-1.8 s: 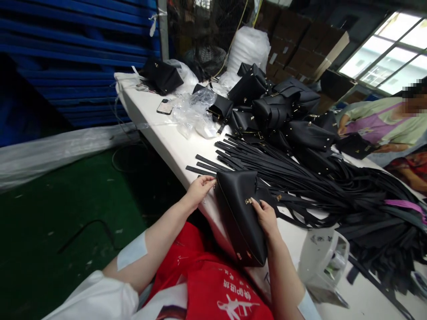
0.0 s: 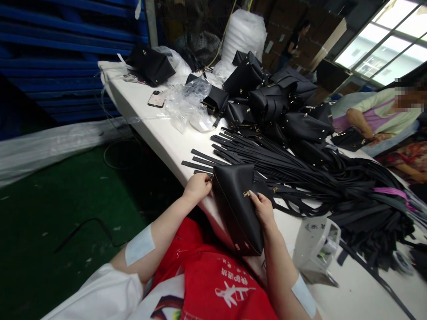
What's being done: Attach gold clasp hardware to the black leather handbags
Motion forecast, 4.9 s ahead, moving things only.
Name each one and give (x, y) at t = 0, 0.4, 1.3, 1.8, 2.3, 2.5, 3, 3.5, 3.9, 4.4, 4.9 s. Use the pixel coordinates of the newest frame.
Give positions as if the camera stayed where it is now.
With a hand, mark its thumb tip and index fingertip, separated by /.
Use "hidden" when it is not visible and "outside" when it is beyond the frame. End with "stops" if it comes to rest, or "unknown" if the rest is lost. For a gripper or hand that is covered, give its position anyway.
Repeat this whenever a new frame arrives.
black leather handbag with gold clasp: (238, 204) (238, 203) (238, 203) (237, 202) (239, 197) stops
left hand: (208, 182)/(211, 183) (210, 183)/(213, 184) (211, 181)/(212, 186) (200, 174)/(201, 175) (218, 221)/(214, 229) (235, 245)/(236, 244) (240, 245)/(237, 246) (239, 253)/(234, 256) (242, 247)/(247, 244) (247, 244)/(246, 245) (242, 256)/(238, 260)

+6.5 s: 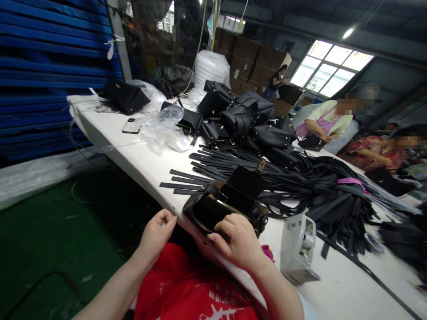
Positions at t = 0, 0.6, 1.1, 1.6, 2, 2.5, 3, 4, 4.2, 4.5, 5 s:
black leather handbag with gold clasp: (223, 209) (221, 218) (225, 231) (221, 221) (222, 224) (224, 213) (225, 211) (227, 213) (227, 214) (228, 214) (223, 215)
left hand: (179, 216)/(169, 225) (173, 211)/(175, 209) (154, 207)/(157, 203) unknown
right hand: (210, 235)/(217, 236) (218, 199)/(222, 205) (247, 198)/(258, 209) (230, 219)/(230, 220) (203, 194)/(204, 188) (202, 191)/(205, 195) (205, 199)/(206, 197) (215, 188)/(219, 192) (214, 190)/(219, 193) (213, 194)/(220, 196) (210, 197)/(213, 197)

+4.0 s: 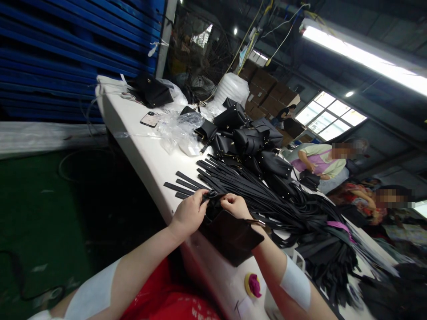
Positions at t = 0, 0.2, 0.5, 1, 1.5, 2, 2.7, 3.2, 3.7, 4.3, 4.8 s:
black leather handbag with gold clasp: (230, 232) (230, 232) (231, 233) (226, 233) (229, 232) (233, 227) (245, 233) stops
left hand: (205, 200)/(208, 193) (206, 200)/(208, 193) (204, 203)/(208, 196) (207, 205)/(211, 197) (206, 201)/(208, 191) (207, 201)/(209, 192) (241, 208)/(239, 210) (247, 219)/(250, 220) (247, 222)/(246, 228) (249, 220)/(245, 220) (248, 227)/(242, 231)
right hand: (223, 203)/(226, 208) (221, 205)/(225, 209) (219, 208)/(225, 212) (215, 210)/(216, 211) (216, 207)/(210, 205) (260, 199)/(236, 201) (241, 228)/(233, 235) (241, 228)/(240, 244) (241, 229)/(244, 246) (245, 228)/(240, 233) (242, 233)/(237, 235)

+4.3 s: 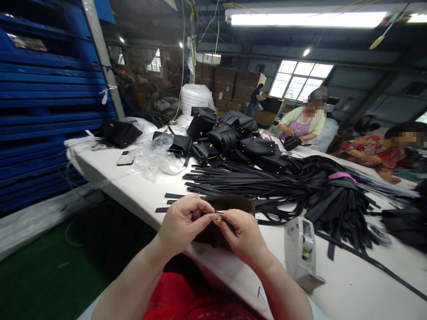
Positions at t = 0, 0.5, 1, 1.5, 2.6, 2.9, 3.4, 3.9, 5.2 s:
left hand: (213, 212)/(212, 214) (213, 219)/(210, 224) (216, 220)/(218, 227) (214, 211)/(212, 213) (211, 219)/(208, 217) (210, 218)/(208, 221) (207, 216)/(205, 224) (209, 216)/(211, 222) (213, 241)/(213, 250)
right hand: (218, 220)/(217, 227) (217, 225)/(216, 229) (217, 224)/(225, 239) (217, 225)/(218, 238) (217, 222)/(218, 226) (216, 222)/(217, 222) (216, 223)/(219, 228) (211, 229)/(221, 243) (221, 205)/(223, 221)

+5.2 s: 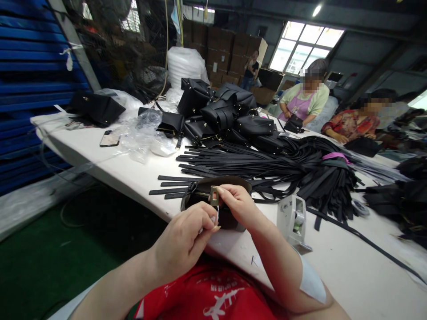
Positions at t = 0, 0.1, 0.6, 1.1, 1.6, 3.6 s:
black leather handbag with gold clasp: (216, 203) (216, 203) (214, 204) (210, 205) (213, 212) outside
left hand: (209, 224)/(209, 234) (208, 224)/(210, 232) (180, 192)/(178, 184) (162, 213)/(157, 213) (164, 199)/(163, 195) unknown
right hand: (218, 187)/(220, 203) (220, 185)/(222, 201) (226, 183)/(222, 196) (229, 187)/(217, 194) (209, 233)/(209, 211) outside

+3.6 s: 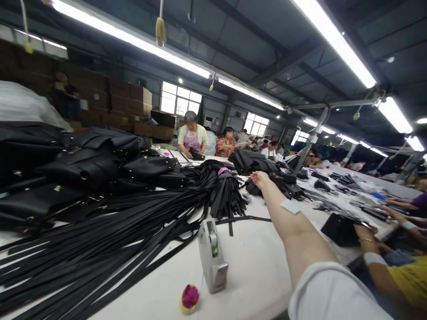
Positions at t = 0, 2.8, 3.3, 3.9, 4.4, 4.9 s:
black leather handbag with gold clasp: (83, 171) (85, 312) outside outside outside outside
right hand: (253, 168)/(252, 170) outside unknown

